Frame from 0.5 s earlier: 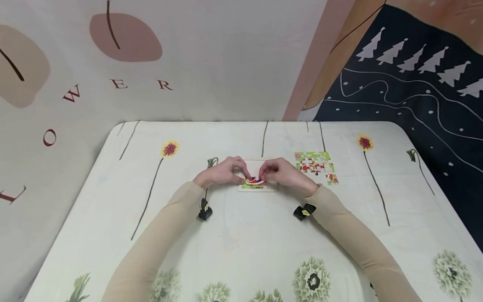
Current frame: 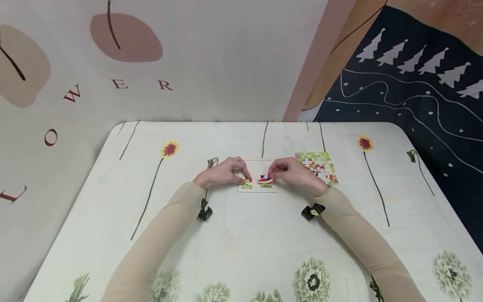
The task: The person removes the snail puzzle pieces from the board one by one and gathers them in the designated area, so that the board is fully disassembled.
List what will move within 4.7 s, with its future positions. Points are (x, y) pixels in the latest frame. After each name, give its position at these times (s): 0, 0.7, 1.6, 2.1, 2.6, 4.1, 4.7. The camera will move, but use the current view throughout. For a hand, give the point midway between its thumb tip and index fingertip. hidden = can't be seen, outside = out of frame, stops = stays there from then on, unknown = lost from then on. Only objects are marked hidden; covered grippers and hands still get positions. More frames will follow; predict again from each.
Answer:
red and purple striped puzzle piece: (265, 180) (280, 180) (304, 179) (315, 179) (318, 180) stops
left hand: (240, 181) (240, 181) (240, 181) (240, 182) (240, 182) (240, 181) (238, 170)
right hand: (264, 176) (280, 174) (302, 173) (312, 172) (316, 175) (313, 174) (294, 172)

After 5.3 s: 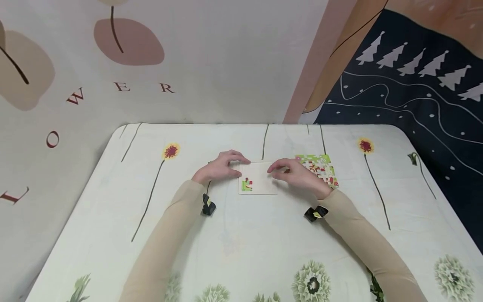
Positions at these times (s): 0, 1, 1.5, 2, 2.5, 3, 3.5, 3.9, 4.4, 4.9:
green corner puzzle piece: (247, 185) (247, 185) (247, 185) (247, 184) (249, 185) (259, 183) (277, 179) (290, 179) (299, 181) (306, 182)
right hand: (264, 174) (242, 179) (243, 179) (242, 178) (247, 177) (256, 175) (273, 172) (287, 171) (296, 174) (300, 177)

